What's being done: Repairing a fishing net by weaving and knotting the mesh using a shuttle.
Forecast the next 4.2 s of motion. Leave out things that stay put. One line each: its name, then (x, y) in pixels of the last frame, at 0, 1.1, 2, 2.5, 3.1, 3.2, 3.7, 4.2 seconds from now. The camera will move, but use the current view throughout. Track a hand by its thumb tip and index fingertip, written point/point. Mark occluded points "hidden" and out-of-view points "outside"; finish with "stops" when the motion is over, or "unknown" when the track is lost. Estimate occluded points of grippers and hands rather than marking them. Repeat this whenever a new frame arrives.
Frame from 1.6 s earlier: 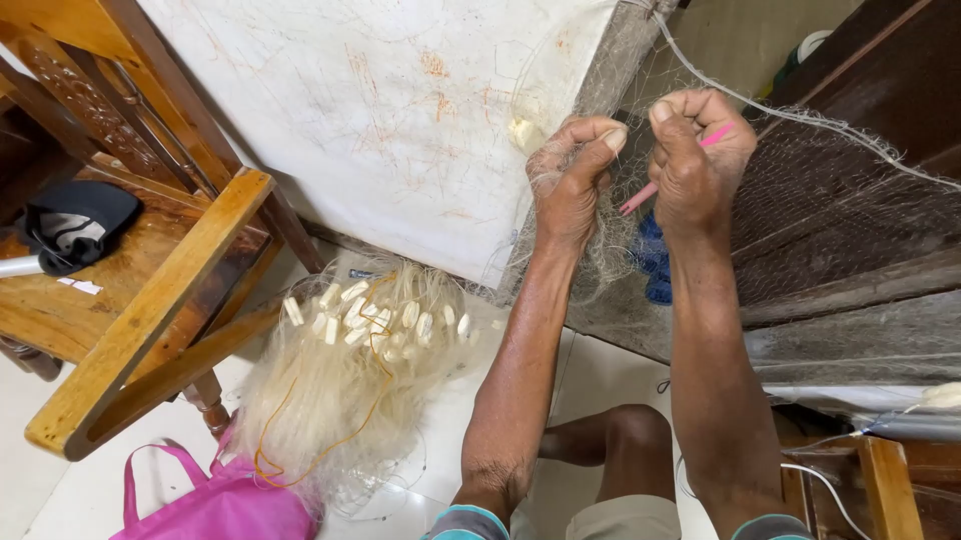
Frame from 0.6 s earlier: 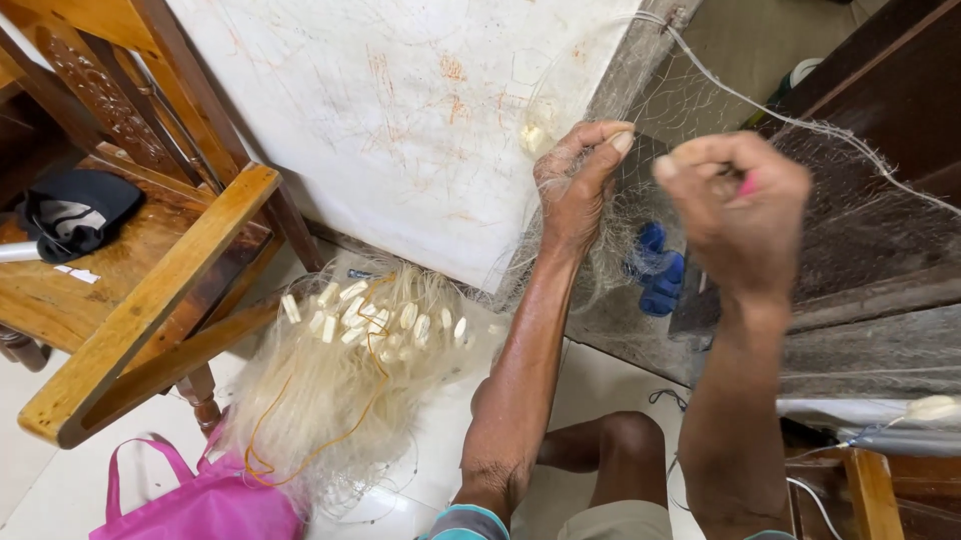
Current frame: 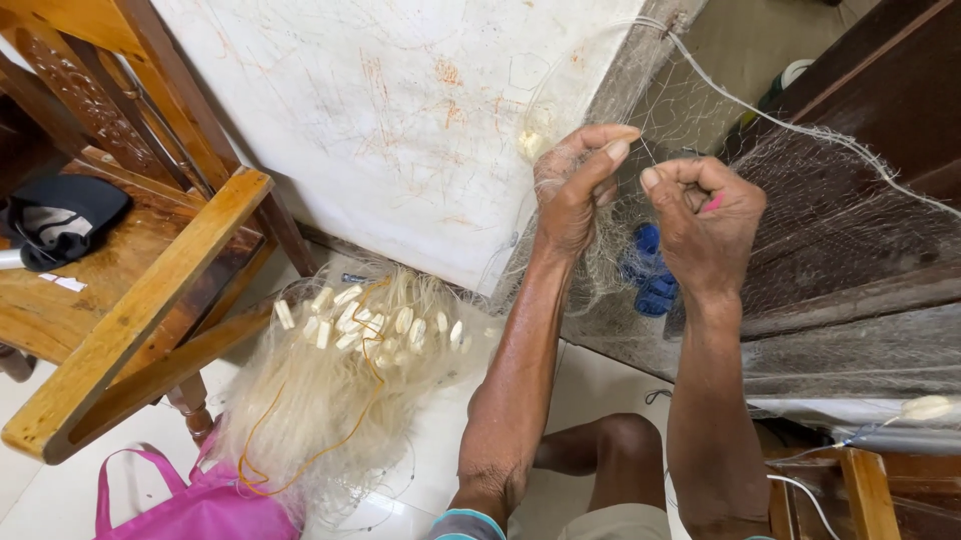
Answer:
pink netting shuttle: (710, 204) (730, 204) (703, 235) (677, 238) (705, 215) (710, 195) (677, 179) (855, 255)
clear mesh fishing net with white rope: (643, 202) (653, 194) (648, 187) (654, 177) (644, 179) (642, 193) (637, 192) (648, 189)
left hand: (620, 149)/(627, 131) (626, 153)/(631, 132) (632, 134)/(630, 127) (634, 134)/(632, 129) (622, 134)/(623, 132) (627, 135)/(629, 134) (628, 138)/(631, 139) (612, 134)/(615, 132)
right hand: (649, 174)/(652, 178) (726, 129)/(716, 145) (640, 196)/(645, 201) (620, 204)/(624, 215) (653, 174)/(651, 186) (667, 141)/(663, 160) (651, 132)/(645, 135) outside

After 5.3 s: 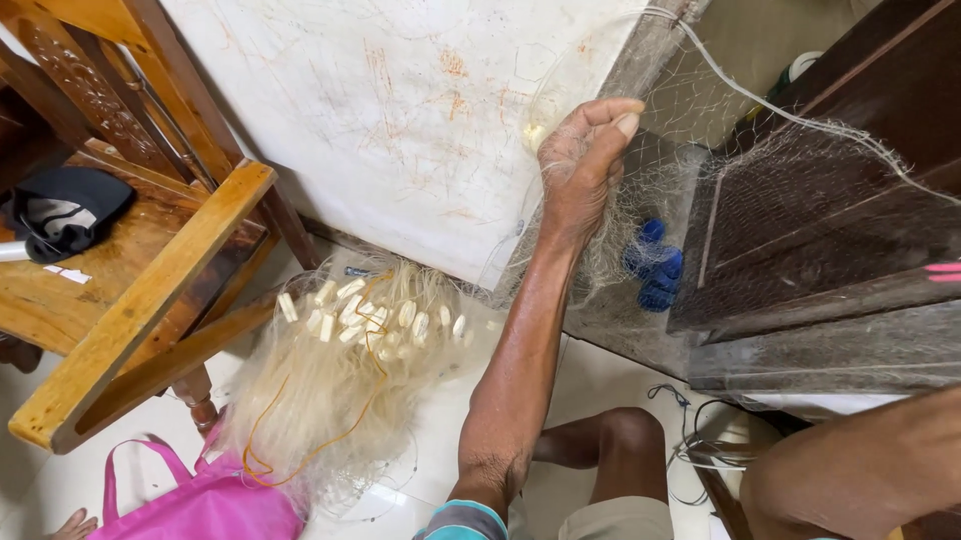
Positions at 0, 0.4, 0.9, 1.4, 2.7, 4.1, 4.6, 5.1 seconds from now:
pink netting shuttle: (946, 272) (865, 180) (745, 179) (697, 171) (692, 149) (685, 51) (930, 82) (788, 186)
clear mesh fishing net with white rope: (661, 180) (677, 182) (668, 184) (649, 207) (663, 201) (660, 199) (681, 184) (687, 189)
left hand: (627, 131)/(630, 109) (646, 135)/(648, 112) (643, 138)/(644, 113) (660, 139)/(654, 111) (658, 123)/(656, 118) (667, 127)/(668, 124) stops
right hand: outside/(880, 281) (779, 177)/(792, 169) (685, 161)/(689, 174) (651, 158)/(654, 169) (688, 140)/(690, 137) (684, 55)/(685, 56) outside (758, 158)/(755, 150)

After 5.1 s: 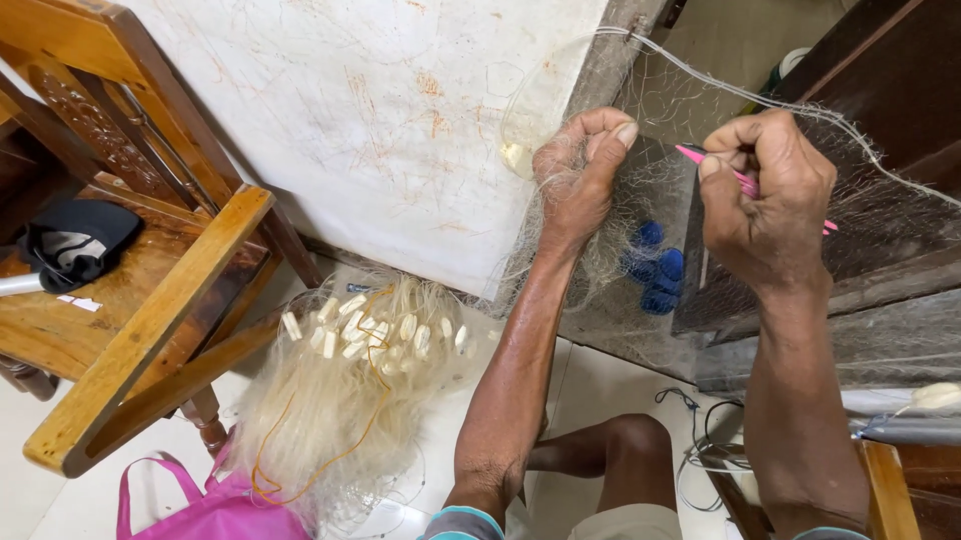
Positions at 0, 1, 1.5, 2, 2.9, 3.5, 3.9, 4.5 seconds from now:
pink netting shuttle: (746, 185) (688, 176) (788, 170) (856, 397) (798, 486) (724, 478) (691, 465) (670, 464)
clear mesh fishing net with white rope: (653, 192) (628, 201) (650, 191) (645, 192) (647, 191) (645, 192) (650, 194) (660, 188)
left hand: (629, 139)/(628, 126) (626, 140)/(626, 127) (622, 144)/(619, 134) (610, 145)/(608, 133) (609, 142)/(609, 129) (608, 145)/(609, 131) (615, 148)/(617, 136) (638, 126)/(638, 126)
right hand: (717, 159)/(712, 152) (658, 144)/(658, 152) (789, 146)/(750, 149) outside (748, 472)/(739, 455) (683, 468)/(673, 454) (654, 453)/(644, 442) (637, 453)/(627, 441)

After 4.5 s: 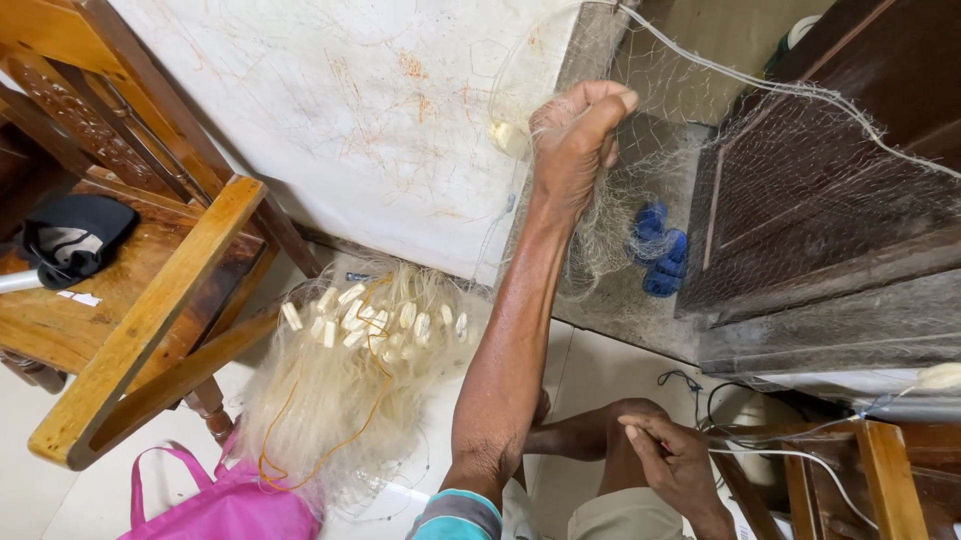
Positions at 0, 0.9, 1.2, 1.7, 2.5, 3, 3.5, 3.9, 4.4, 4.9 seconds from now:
pink netting shuttle: (664, 447) (626, 450) (660, 419) (673, 427) (681, 441) (690, 447) (694, 451) (696, 449) (693, 451) (730, 257)
left hand: (624, 103)/(625, 103) (614, 95)/(613, 86) (585, 91)/(608, 86) (598, 131)/(599, 113) (603, 155)/(607, 138) (628, 166)/(627, 151) (619, 164)/(612, 148) (627, 168)/(625, 154) (608, 145)/(620, 146) (604, 154)/(609, 142)
right hand: (631, 436)/(621, 425) (605, 446)/(588, 443) (629, 412)/(614, 402) (637, 426)/(630, 415) (641, 437)/(636, 434) (648, 438)/(643, 431) (656, 437)/(648, 429) (656, 440)/(651, 428) (691, 430)/(683, 394) (730, 272)/(708, 233)

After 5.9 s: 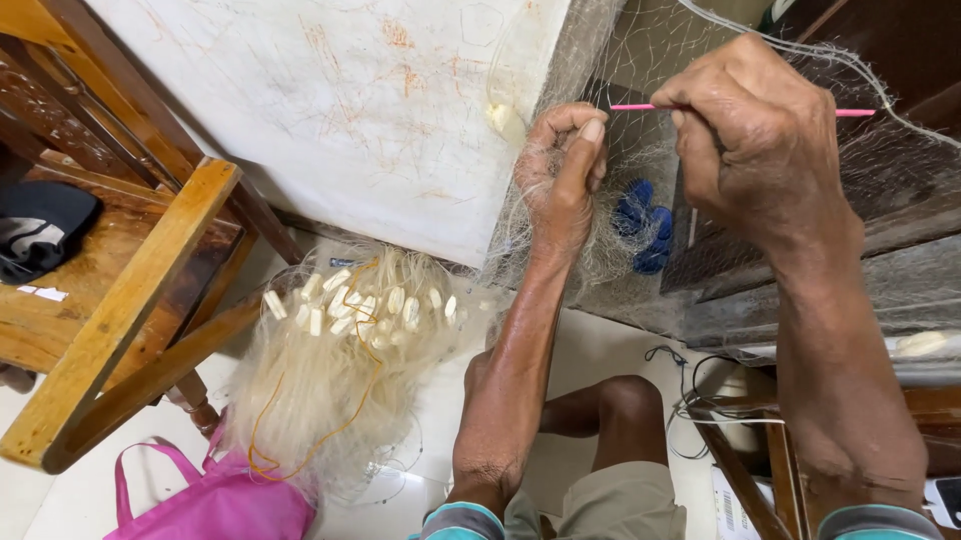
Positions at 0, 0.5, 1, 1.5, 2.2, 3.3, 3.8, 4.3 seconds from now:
pink netting shuttle: (739, 110) (737, 104) (752, 43) (736, 37) (684, 71) (854, 47) hidden hidden
clear mesh fishing net with white rope: (638, 162) (642, 160) (645, 162) (637, 168) (621, 187) (629, 162) (635, 161) (647, 166)
left hand: (598, 133)/(599, 119) (598, 128)/(600, 118) (600, 127)/(601, 114) (594, 126)/(599, 115) (598, 118)/(608, 99) (586, 126)/(587, 116) (599, 127)/(599, 118) (610, 130)/(609, 121)
right hand: (690, 95)/(665, 102) (681, 80)/(664, 99) (688, 58)/(663, 80) (685, 82)/(666, 78) (606, 92)/(608, 91) (849, 51)/(826, 51) unknown

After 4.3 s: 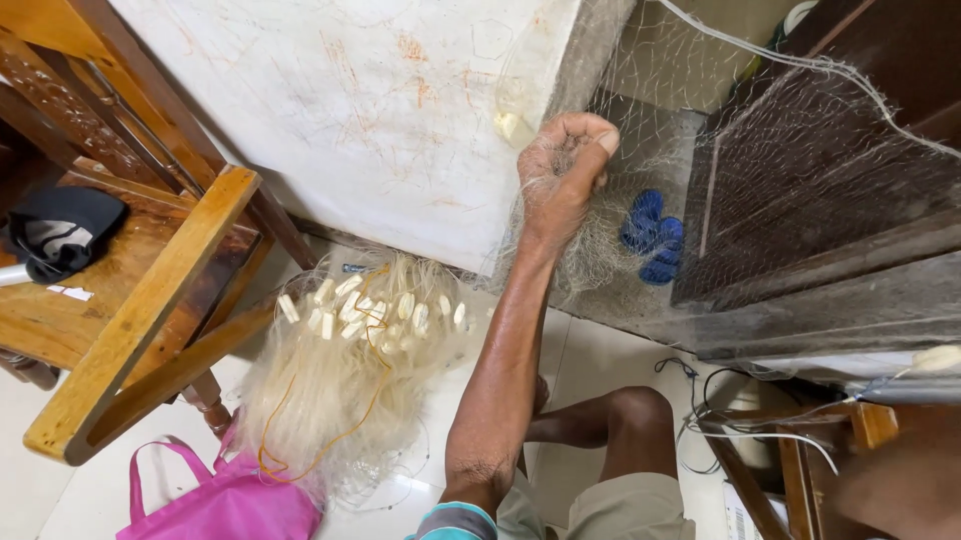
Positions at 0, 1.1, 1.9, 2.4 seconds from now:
pink netting shuttle: hidden (724, 175) (650, 216) (639, 196)
clear mesh fishing net with white rope: (649, 172) (647, 170) (635, 179) (622, 186)
right hand: (879, 201)/(858, 182) (685, 155)/(683, 163) (642, 173)/(641, 144) (631, 150)/(643, 123)

